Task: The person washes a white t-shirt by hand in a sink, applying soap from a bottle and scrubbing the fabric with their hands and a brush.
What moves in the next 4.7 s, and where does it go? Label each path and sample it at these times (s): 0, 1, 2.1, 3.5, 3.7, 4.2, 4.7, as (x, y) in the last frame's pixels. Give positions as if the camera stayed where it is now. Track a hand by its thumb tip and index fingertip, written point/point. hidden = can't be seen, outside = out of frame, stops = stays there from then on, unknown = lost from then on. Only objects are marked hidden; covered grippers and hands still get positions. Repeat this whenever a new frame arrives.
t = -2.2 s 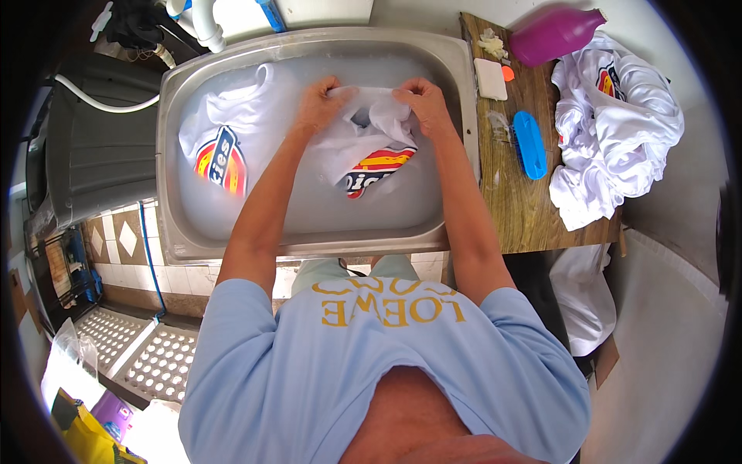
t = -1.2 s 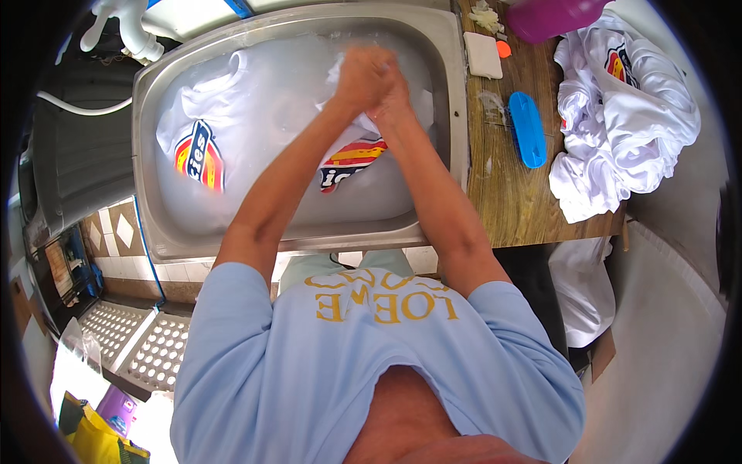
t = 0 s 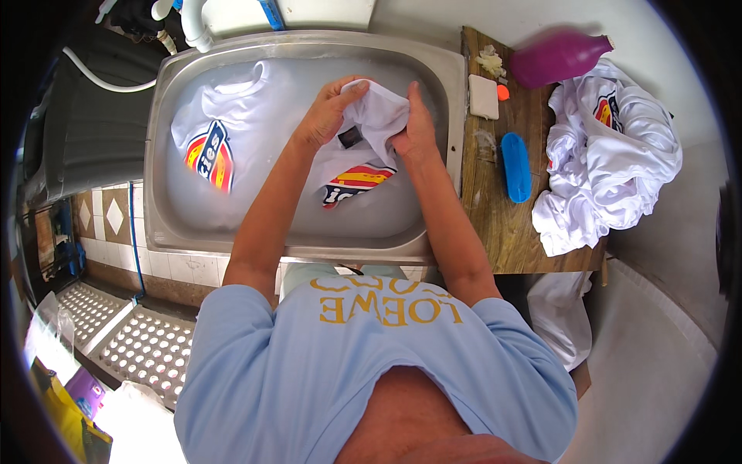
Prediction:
white t-shirt with colorful logo: (361, 148) (360, 146) (288, 153) (318, 154) (322, 148) (343, 135) (339, 143)
purple plastic bottle: (556, 57) (548, 49) (299, 111) (324, 91) (335, 95) (475, 67) (550, 44)
left hand: (365, 86)/(376, 88) (354, 81)/(364, 79) (236, 107)/(245, 94) (282, 111)/(283, 100) (281, 114)/(282, 103) (287, 92)/(298, 78) (288, 92)/(298, 80)
right hand: (412, 83)/(395, 88) (531, 49)/(579, 48) (365, 129)/(340, 71) (401, 105)/(347, 52) (397, 121)/(355, 64) (451, 110)/(491, 49) (528, 41)/(579, 51)

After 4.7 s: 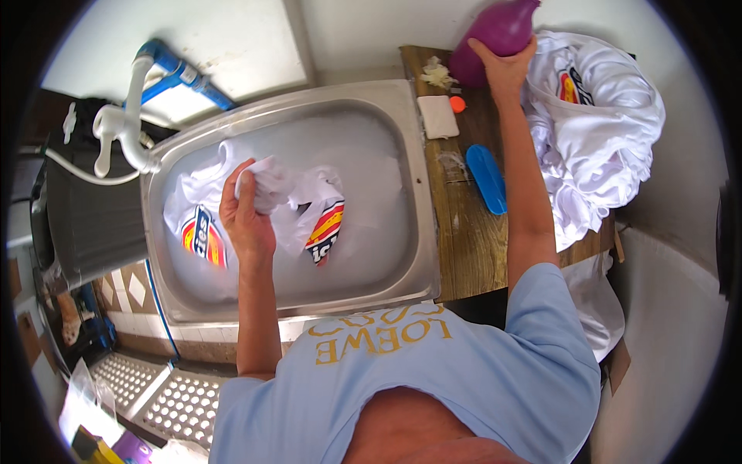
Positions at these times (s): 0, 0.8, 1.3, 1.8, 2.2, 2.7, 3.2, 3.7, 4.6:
white t-shirt with colorful logo: (306, 209) (291, 207) (330, 200) (374, 211) (374, 210) (369, 208) stops
purple plastic bottle: (495, 38) (472, 47) (472, 47) hidden hidden hidden hidden hidden hidden
left hand: (248, 174)/(255, 159) (252, 155)/(261, 145) (355, 134)/(361, 125) (435, 163)/(439, 161) (435, 165)/(435, 156) stops
right hand: (473, 43)/(530, 34) (291, 152)/(286, 157) (380, 170)/(389, 162) (442, 191)/(446, 188) (440, 189)/(443, 190) (440, 187)/(443, 188) stops

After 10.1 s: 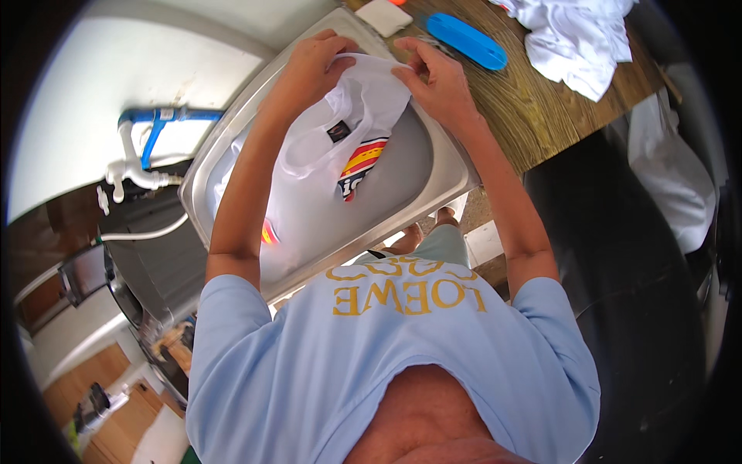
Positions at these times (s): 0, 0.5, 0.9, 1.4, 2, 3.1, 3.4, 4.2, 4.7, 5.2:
white t-shirt with colorful logo: (351, 133) (357, 147) (348, 141) (341, 156) (348, 159) (347, 151) (349, 159) (344, 154) (351, 158) (347, 162)
left hand: (352, 58)/(351, 48) (321, 126)/(311, 122) (293, 117)/(302, 120) (323, 87)/(326, 96) (311, 82)/(311, 98) (337, 85)/(337, 86) (329, 85)/(327, 88) (305, 93)/(315, 103) (325, 77)/(324, 84) (323, 87)/(323, 99)
right hand: (396, 71)/(397, 62) (338, 106)/(351, 100) (329, 87)/(332, 93) (321, 89)/(318, 96) (320, 91)/(323, 103) (326, 80)/(318, 93) (319, 85)/(315, 92) (332, 73)/(328, 92) (327, 76)/(318, 91) (324, 76)/(319, 95)

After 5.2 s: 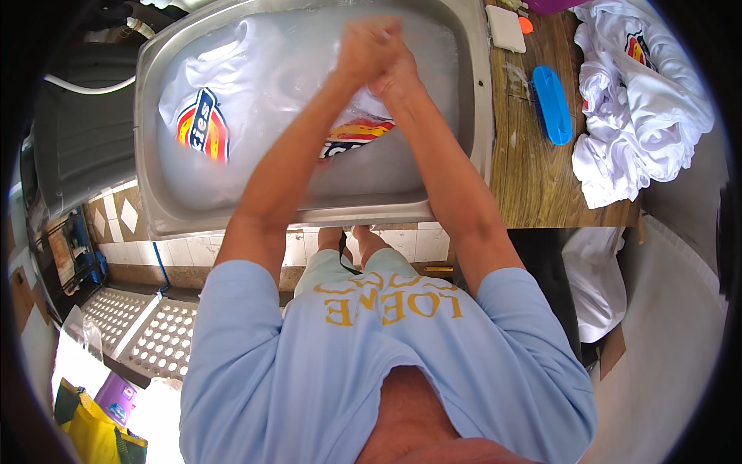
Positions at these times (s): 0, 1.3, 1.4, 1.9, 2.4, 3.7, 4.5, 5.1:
white t-shirt with colorful logo: (357, 114) (367, 111) (349, 108) (352, 114) (350, 97) (342, 89) stops
left hand: (401, 31)/(388, 40) (422, 37)/(414, 42) (381, 9)/(368, 21) (405, 12)/(373, 31) (344, 22)/(328, 38) (318, 14)/(322, 16) (316, 31)/(312, 26) (325, 28)/(334, 25)
right hand: (405, 22)/(383, 33) (400, 21)/(387, 33) (384, 15)/(373, 31) (386, 19)/(366, 22) (398, 12)/(384, 28) (346, 34)/(344, 29) (344, 41)/(345, 33) (355, 24)/(356, 20)

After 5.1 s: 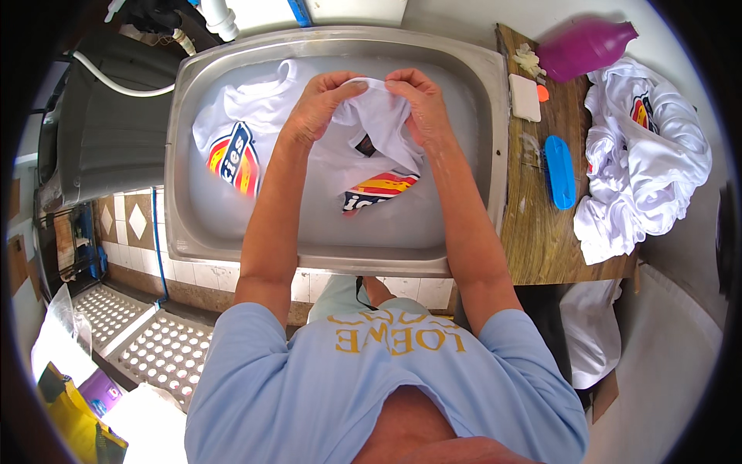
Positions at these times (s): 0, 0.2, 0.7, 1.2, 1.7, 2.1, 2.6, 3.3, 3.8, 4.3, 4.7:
white t-shirt with colorful logo: (371, 148) (377, 149) (392, 133) (418, 109) (409, 140) (379, 142) (366, 143) (365, 158) (366, 164) (355, 163) (367, 160)
left hand: (362, 86)/(369, 83) (362, 83)/(368, 79) (497, 88)/(491, 78) (503, 96)/(503, 93) (470, 71)/(469, 68) (364, 86)/(371, 80) (353, 87)/(348, 102) (370, 104)/(352, 123) (390, 98)/(380, 100) (377, 100)/(383, 91) (394, 105)/(389, 104)
right hand: (389, 85)/(390, 81) (391, 87)/(392, 81) (469, 103)/(437, 84) (488, 107)/(463, 79) (462, 93)/(446, 80) (410, 85)/(395, 98) (393, 82)/(386, 87) (391, 76)/(373, 93) (385, 86)/(366, 101) (373, 87)/(354, 91) (389, 91)/(369, 97)

